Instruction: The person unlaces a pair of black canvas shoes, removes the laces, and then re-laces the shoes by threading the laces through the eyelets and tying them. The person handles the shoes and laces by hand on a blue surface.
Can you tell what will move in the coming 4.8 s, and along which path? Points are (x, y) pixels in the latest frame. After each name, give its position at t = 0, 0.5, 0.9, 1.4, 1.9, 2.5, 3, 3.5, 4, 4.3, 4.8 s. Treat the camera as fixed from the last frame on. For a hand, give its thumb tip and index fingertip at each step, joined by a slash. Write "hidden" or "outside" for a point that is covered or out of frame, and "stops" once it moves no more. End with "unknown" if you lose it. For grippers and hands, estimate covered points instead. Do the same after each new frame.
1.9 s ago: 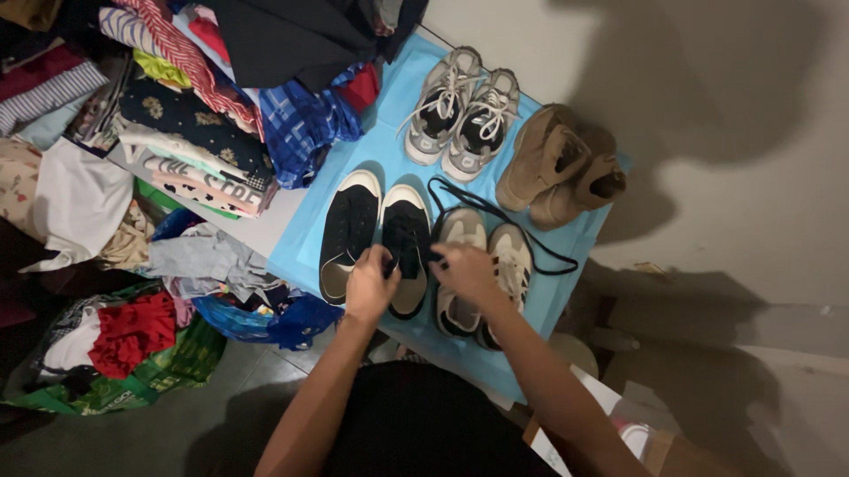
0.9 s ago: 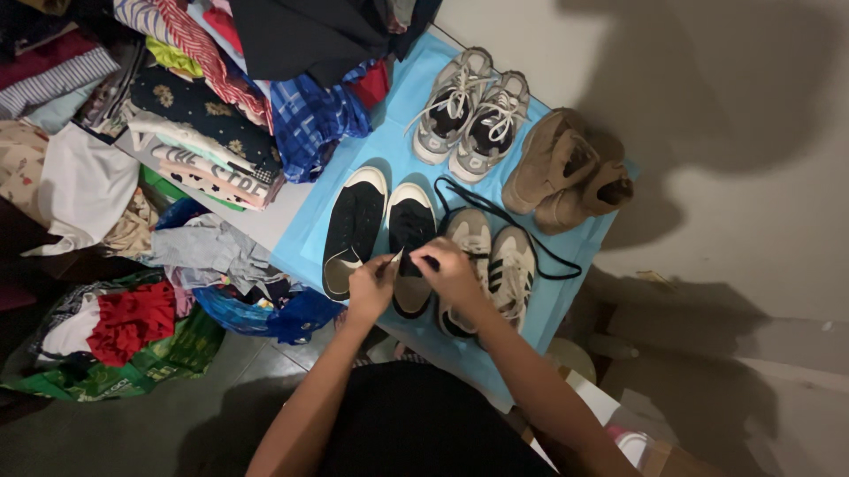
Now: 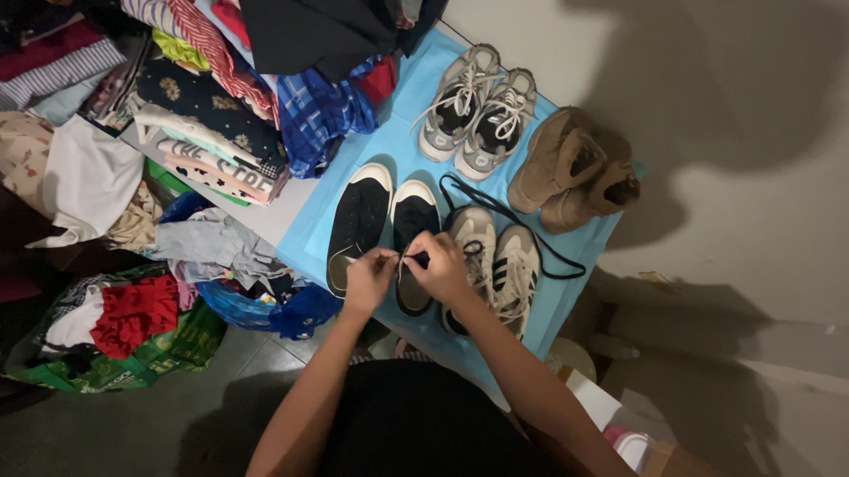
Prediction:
black canvas shoe: (415, 241) (412, 246) (410, 247) (413, 250) (415, 253) (410, 241) (405, 240) (399, 239) (410, 265) (411, 256) (431, 280)
black shoelace: (407, 254) (377, 259) (389, 254) (398, 252) (383, 247) (397, 243) (393, 243) (391, 242) (426, 252) (440, 254) (426, 251)
left hand: (394, 258)/(394, 254) (298, 249)/(291, 248) (371, 256)/(383, 234) (393, 260)/(390, 257) (327, 197)/(325, 227) (416, 256)/(421, 240) (418, 258)/(415, 255) (415, 255)/(413, 254) (403, 279)/(393, 234) (396, 276)/(382, 231) (386, 250)/(375, 253)
right hand: (405, 259)/(413, 251) (429, 262)/(442, 272) (428, 264)/(440, 274) (430, 266)/(443, 276) (431, 264)/(445, 266) (432, 257)/(435, 252) (430, 257)/(431, 250) (430, 252)/(428, 248) (460, 254)/(460, 250) (555, 233)/(548, 237) (550, 224)/(545, 223)

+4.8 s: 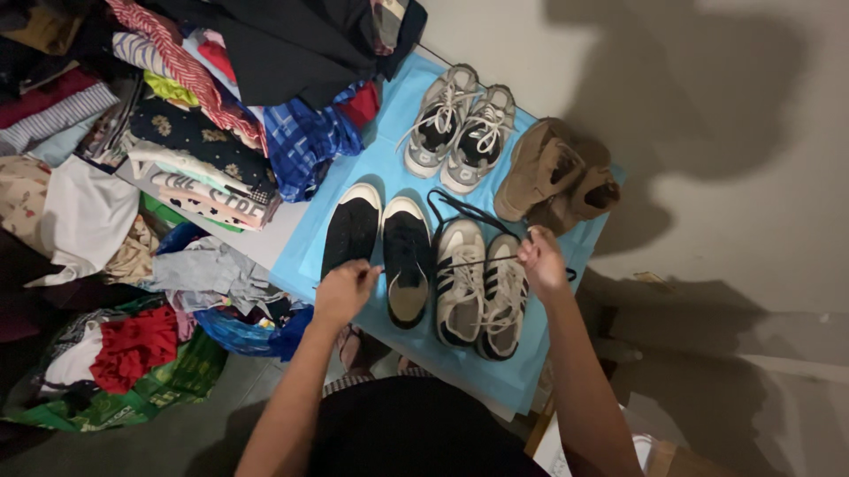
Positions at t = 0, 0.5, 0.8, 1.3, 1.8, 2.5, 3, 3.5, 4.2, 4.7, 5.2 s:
black shoelace: (418, 268) (428, 267) (430, 257) (430, 253) (425, 249) (421, 253) (412, 255) (407, 272) (415, 275) (424, 271) (418, 264)
left hand: (379, 269)/(368, 273) (400, 248)/(408, 240) (452, 253)/(453, 239) (444, 243)/(446, 235) (430, 230)/(432, 231) (408, 247)/(422, 232) (346, 271)/(338, 262) (323, 298)/(312, 280) (410, 291)/(405, 285) (422, 273)/(422, 271) (421, 274)/(417, 265)
right hand: (535, 233)/(531, 232) (498, 233)/(489, 221) (452, 238)/(449, 230) (455, 232)/(449, 209) (444, 244)/(442, 239) (434, 213)/(417, 216) (488, 221)/(481, 224) (508, 235)/(506, 237) (431, 280)/(432, 274) (451, 282)/(445, 276) (419, 261)/(419, 257)

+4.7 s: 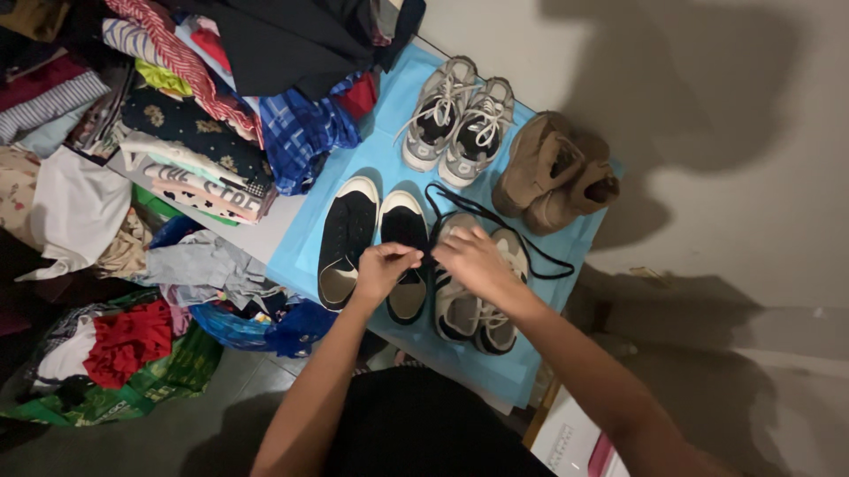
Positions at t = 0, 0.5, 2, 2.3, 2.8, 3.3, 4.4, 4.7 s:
black canvas shoe: (346, 238) (346, 238) (346, 238) (346, 238) (346, 238) (346, 238) (298, 220) (303, 204)
black shoelace: (419, 257) (413, 251) (405, 266) (405, 266) (392, 256) stops
black shoelace: (500, 223) (500, 223) (500, 223) (500, 223) (496, 210) (487, 211) (371, 181) (378, 177)
left hand: (417, 256)/(417, 254) (416, 256)/(412, 247) (398, 245)/(392, 247) (395, 245)/(389, 246) (395, 267)/(391, 257) (468, 226)/(460, 187) (315, 204)/(315, 194) (336, 214)/(327, 203)
right hand: (445, 263)/(440, 257) (414, 244)/(414, 240) (424, 279)/(431, 275) (427, 298)/(434, 289) (490, 224)/(489, 208) (474, 207)/(466, 208) (349, 195)/(346, 190) (348, 196)/(345, 193)

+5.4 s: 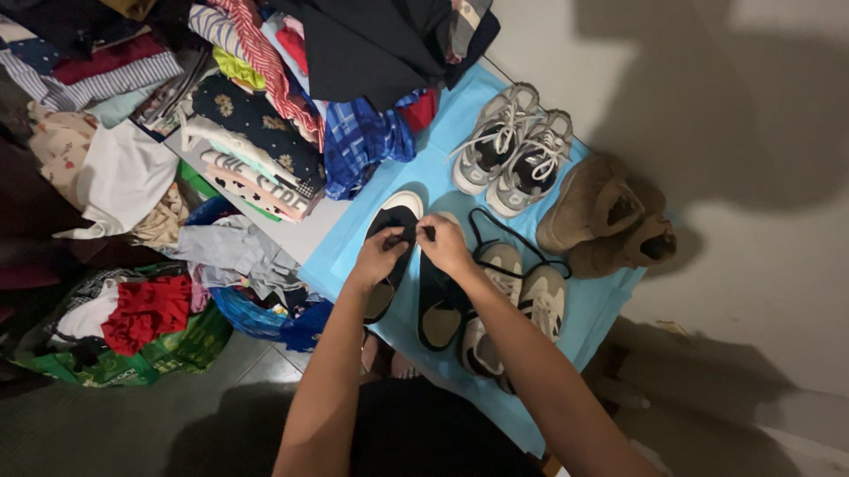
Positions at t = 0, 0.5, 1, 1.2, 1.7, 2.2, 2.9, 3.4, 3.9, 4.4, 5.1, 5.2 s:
black canvas shoe: (391, 245) (392, 258) (395, 262) (389, 262) (382, 263) (389, 258) (388, 261) (388, 263) (384, 262) (387, 263) (398, 270) (400, 270)
left hand: (406, 246)/(405, 232) (404, 242)/(404, 238) (404, 242)/(403, 239) (379, 223)/(381, 223) (383, 227)/(381, 221) (382, 228)/(382, 228) (376, 233)/(380, 226) (378, 230)/(378, 231) (326, 245)/(329, 246) (308, 235)/(310, 236) (372, 255)/(372, 238) (370, 254)/(370, 251)
right hand: (419, 231)/(420, 228) (419, 235)/(417, 233) (404, 245)/(423, 251) (411, 248)/(421, 251) (398, 221)/(394, 208) (393, 229)/(394, 226) (395, 229)/(396, 227) (388, 232)/(395, 225) (389, 262)/(403, 249) (402, 255)/(414, 243) (403, 256)/(422, 250) (407, 254)/(420, 249)

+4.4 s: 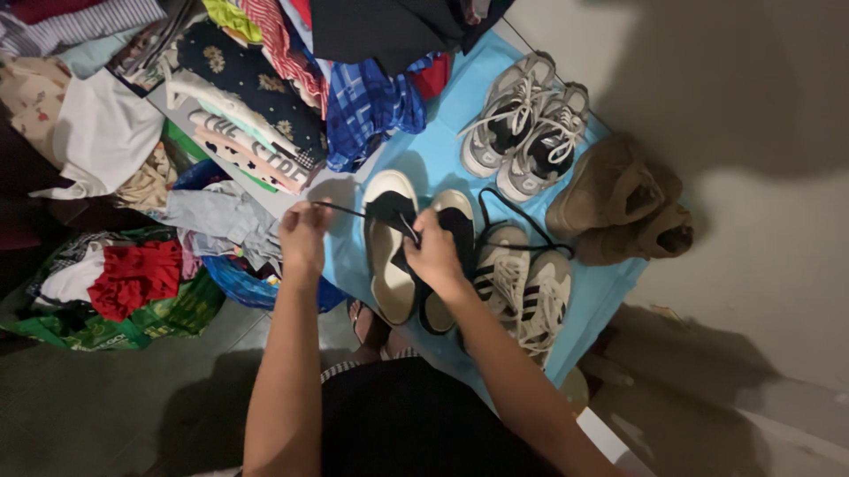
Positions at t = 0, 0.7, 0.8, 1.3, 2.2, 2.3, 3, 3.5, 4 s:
black canvas shoe: (391, 244) (401, 251) (404, 252) (406, 252) (479, 380) (479, 380) (400, 214) (401, 205) (395, 208)
black shoelace: (500, 209) (496, 215) (500, 214) (379, 218) (533, 265) (527, 242) (439, 130) (439, 116) (462, 157)
left hand: (308, 204)/(310, 205) (376, 233)/(376, 214) (374, 231)/(373, 228) (270, 207)/(277, 207) (533, 171)/(483, 168) (564, 113)/(533, 152) (402, 176)/(379, 126) (379, 194)/(377, 169) (380, 199)/(369, 180)
right hand: (407, 236)/(421, 225) (408, 235)/(427, 231) (412, 234)/(426, 230) (417, 228)/(429, 229) (632, 167)/(632, 197) (657, 143)/(660, 176) (464, 111)/(454, 95) (436, 100)/(436, 106) (490, 157)/(477, 140)

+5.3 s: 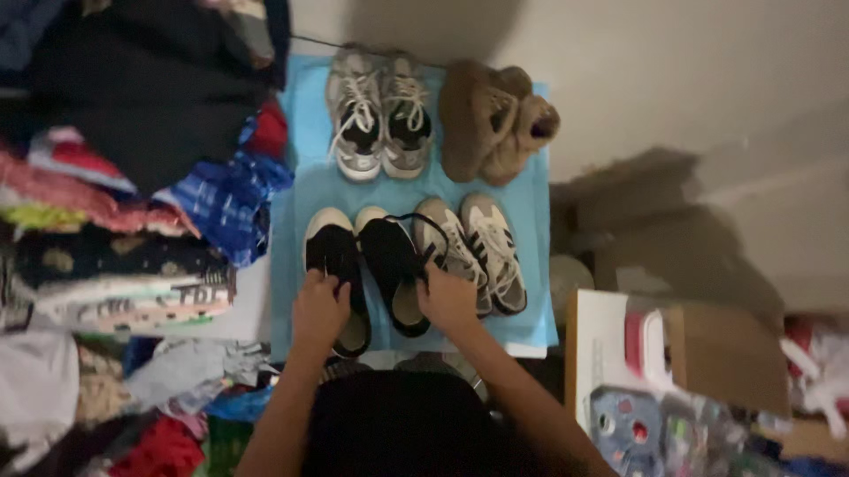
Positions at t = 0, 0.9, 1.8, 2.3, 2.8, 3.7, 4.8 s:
black canvas shoe: (334, 272) (326, 254) (327, 261) (316, 253) (336, 256) (298, 251) (214, 169)
black canvas shoe: (391, 268) (378, 269) (380, 268) (365, 267) (390, 266) (347, 261) (288, 198)
black shoelace: (422, 221) (425, 256) (437, 243) (452, 252) (453, 242) (434, 260) (365, 268)
pair of white sneakers with black stripes: (471, 254) (458, 245) (471, 240) (497, 245) (490, 204) (450, 228) (375, 256)
left hand: (348, 285)/(338, 285) (338, 281)/(320, 272) (374, 305)/(367, 290) (344, 307)/(326, 291) (363, 314)/(366, 296) (314, 301)/(324, 273) (228, 244)/(233, 208)
right hand: (421, 284)/(429, 278) (472, 284)/(488, 279) (484, 276)/(501, 278) (520, 262)/(532, 263) (526, 259)/(527, 246) (483, 272)/(490, 268) (385, 293)/(390, 286)

